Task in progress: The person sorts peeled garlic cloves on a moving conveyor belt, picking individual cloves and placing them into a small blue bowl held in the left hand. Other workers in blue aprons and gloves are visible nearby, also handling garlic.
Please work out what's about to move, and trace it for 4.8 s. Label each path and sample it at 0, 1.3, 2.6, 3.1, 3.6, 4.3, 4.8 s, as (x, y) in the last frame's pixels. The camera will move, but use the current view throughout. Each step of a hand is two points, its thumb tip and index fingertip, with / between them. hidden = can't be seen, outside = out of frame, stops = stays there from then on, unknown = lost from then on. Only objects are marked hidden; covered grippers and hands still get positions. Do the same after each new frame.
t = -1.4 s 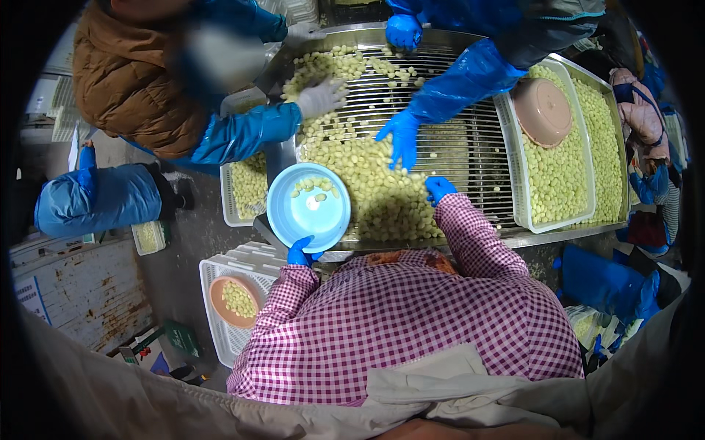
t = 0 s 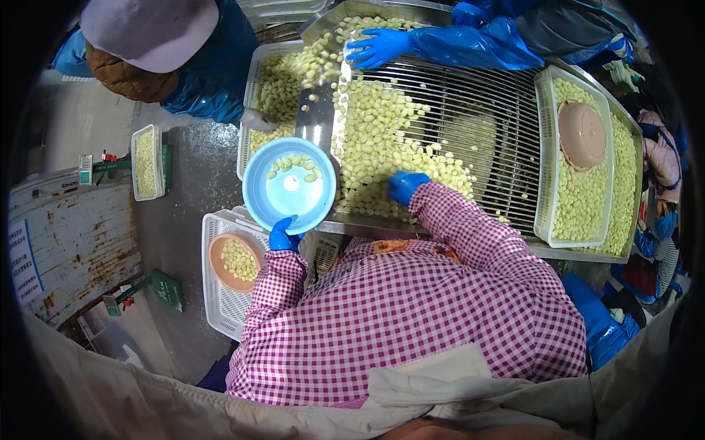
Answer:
small blue plastic bowl: (290, 185) (287, 192) (257, 193) (235, 200) (235, 201) (238, 262) (263, 261)
left hand: (288, 218)/(288, 210) (283, 225)/(286, 216) (259, 227)/(258, 216) (239, 235)/(239, 224) (238, 245)/(242, 227) (245, 302)/(250, 286) (267, 303)/(270, 286)
right hand: (389, 189)/(391, 186) (474, 161)/(478, 165) (378, 145)/(381, 145) (350, 196)/(348, 202) (399, 192)/(392, 193) (395, 259)/(388, 251) (367, 245)/(369, 248)

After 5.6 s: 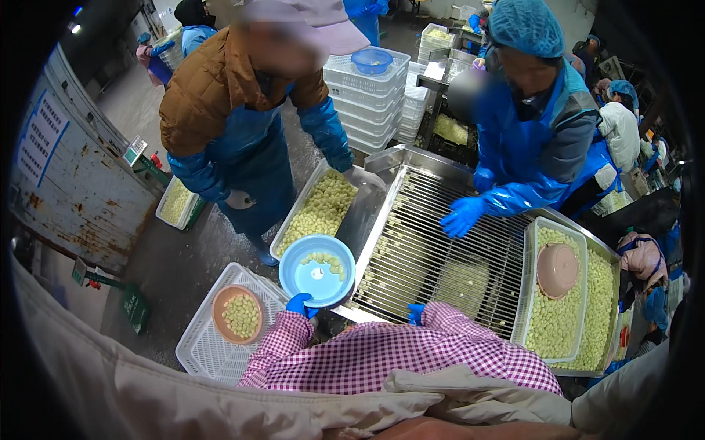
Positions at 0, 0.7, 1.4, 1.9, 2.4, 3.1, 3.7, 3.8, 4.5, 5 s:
small blue plastic bowl: (317, 271) (310, 262) (341, 259) (367, 271) (384, 263) (368, 267) (357, 273) stops
left hand: (307, 292)/(311, 291) (301, 282)/(303, 280) (329, 276)/(332, 279) (360, 281)/(364, 287) (390, 251)/(393, 258) (360, 281)/(365, 289) (351, 292)/(356, 300) (350, 293)/(356, 300) (348, 289)/(356, 298) (344, 288)/(352, 295)
right hand: (404, 305)/(402, 313) (377, 286)/(382, 292) (399, 285)/(401, 291) (430, 274)/(431, 273) (443, 267)/(441, 275) (438, 272)/(437, 284) (430, 276)/(429, 289) (431, 277)/(429, 289) (430, 276)/(428, 288) (425, 273)/(423, 286)

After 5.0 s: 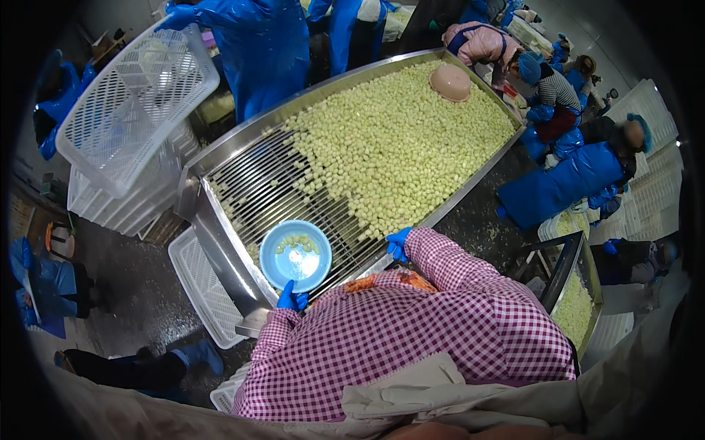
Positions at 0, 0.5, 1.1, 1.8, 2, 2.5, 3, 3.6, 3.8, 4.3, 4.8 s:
small blue plastic bowl: (295, 256) (284, 257) (308, 223) (314, 224) (311, 223) (316, 225) (305, 229) (315, 229) (312, 230) (308, 236) (310, 236)
blemished peeled garlic clove: hidden hidden (411, 101) (411, 106) (341, 179) hidden hidden hidden hidden hidden hidden
peeled garlic clove: hidden hidden hidden hidden hidden hidden hidden hidden (423, 155) (434, 166) (440, 190)
left hand: (289, 280)/(302, 284) (284, 276)/(283, 272) (292, 246)/(288, 240) (298, 246)/(293, 237) (296, 245)/(290, 236) (302, 247)/(296, 240) (293, 251)/(288, 246) (301, 248)/(297, 243) (297, 249)/(294, 243) (293, 255)/(291, 250) (295, 255)/(293, 250)
right hand: (382, 236)/(383, 251) (388, 198)/(390, 205) (389, 135)/(384, 136) (404, 112)/(407, 107) (391, 164)/(389, 162) (391, 194)/(392, 172) (408, 191)/(409, 185) (421, 153)/(422, 144) (419, 157)/(426, 155) (432, 171)/(429, 162) (434, 176)/(429, 174)

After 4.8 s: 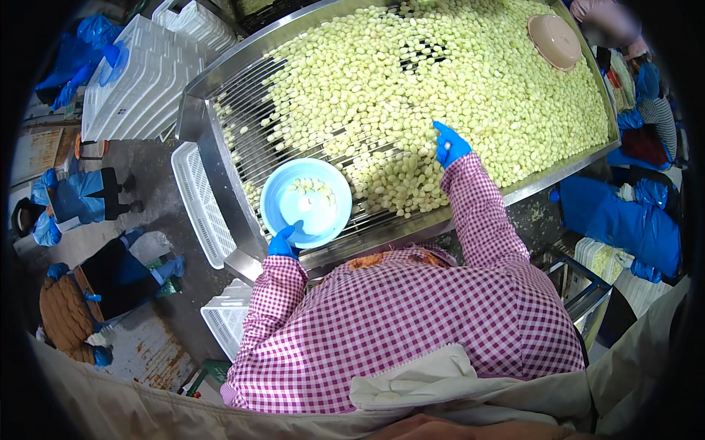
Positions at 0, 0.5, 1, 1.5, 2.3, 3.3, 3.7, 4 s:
small blue plastic bowl: (305, 203) (314, 204) (300, 202) (305, 200) (298, 208) (291, 208) (284, 214) (288, 213)
peeled garlic clove: (446, 144) (289, 197) (275, 199) (287, 212) hidden hidden hidden hidden
left hand: (290, 226)/(288, 220) (297, 225)/(295, 219) (286, 226)/(283, 220) (288, 223)/(287, 218) (284, 233)/(282, 228) (277, 232)/(275, 225) (273, 240)/(271, 232) (276, 238)/(274, 231)
right hand: (438, 128)/(432, 126) (397, 100)/(390, 94) (401, 101)/(404, 105) (353, 132)/(352, 126) (346, 139)/(349, 132) (326, 128)/(317, 124) (332, 116)/(332, 107) (341, 116)/(337, 97)

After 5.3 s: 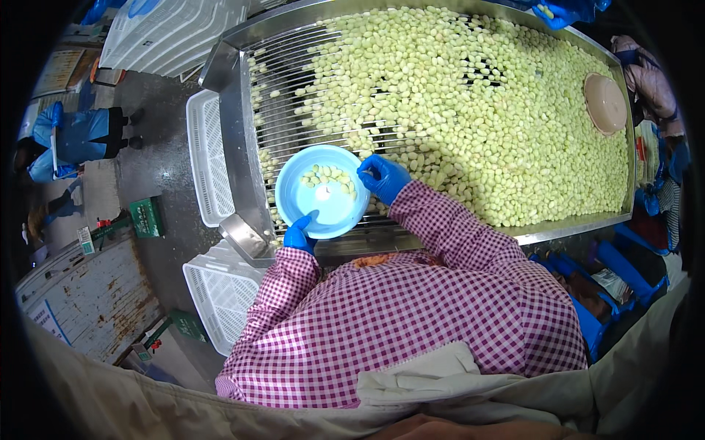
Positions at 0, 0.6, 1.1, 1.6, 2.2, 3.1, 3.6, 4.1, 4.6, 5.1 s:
small blue plastic bowl: (323, 191) (325, 200) (320, 204) (333, 201) (323, 202) (341, 203) (335, 198) (339, 197) (340, 193) (333, 190)
peeled garlic clove: hidden (427, 150) (444, 155) (316, 204) hidden hidden hidden hidden hidden hidden
left hand: (311, 220)/(306, 209) (309, 226)/(305, 214) (305, 230)/(302, 217) (315, 227)/(315, 216) (308, 228)/(306, 217) (322, 229)/(320, 216) (319, 224)/(317, 212) (323, 223)/(321, 210) (324, 219)/(319, 206) (315, 216)/(312, 205)
right hand: (364, 172)/(366, 171) (434, 138)/(425, 144) (446, 144)/(441, 143) (430, 99)/(432, 93) (420, 101)/(420, 95) (444, 105)/(439, 97) (448, 102)/(438, 91) (426, 125)/(422, 119) (405, 142)/(403, 130) (444, 121)/(455, 103)

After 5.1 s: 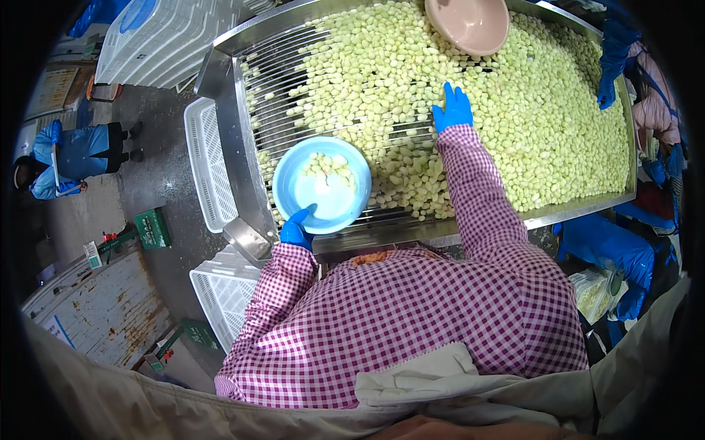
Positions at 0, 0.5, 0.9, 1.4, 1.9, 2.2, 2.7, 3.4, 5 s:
small blue plastic bowl: (322, 185) (304, 190) (305, 194) (306, 198) (301, 200) (292, 199) (305, 195) (312, 194) (335, 174)
peeled garlic clove: hidden hidden (394, 126) (371, 136) hidden hidden hidden hidden hidden
left hand: (305, 212)/(302, 201) (294, 218)/(290, 208) (294, 224)/(289, 211) (294, 227)/(289, 214) (290, 227)/(288, 217) (283, 227)/(280, 216) (292, 223)/(289, 214) (298, 220)/(295, 210) (316, 204)/(313, 195)
right hand: (428, 109)/(439, 90) (410, 120)/(404, 120) (393, 129)/(393, 121) (375, 137)/(371, 130) (396, 138)/(398, 130) (424, 148)/(425, 145) (387, 147)/(382, 141) (381, 156)/(379, 149) (463, 103)/(468, 85)

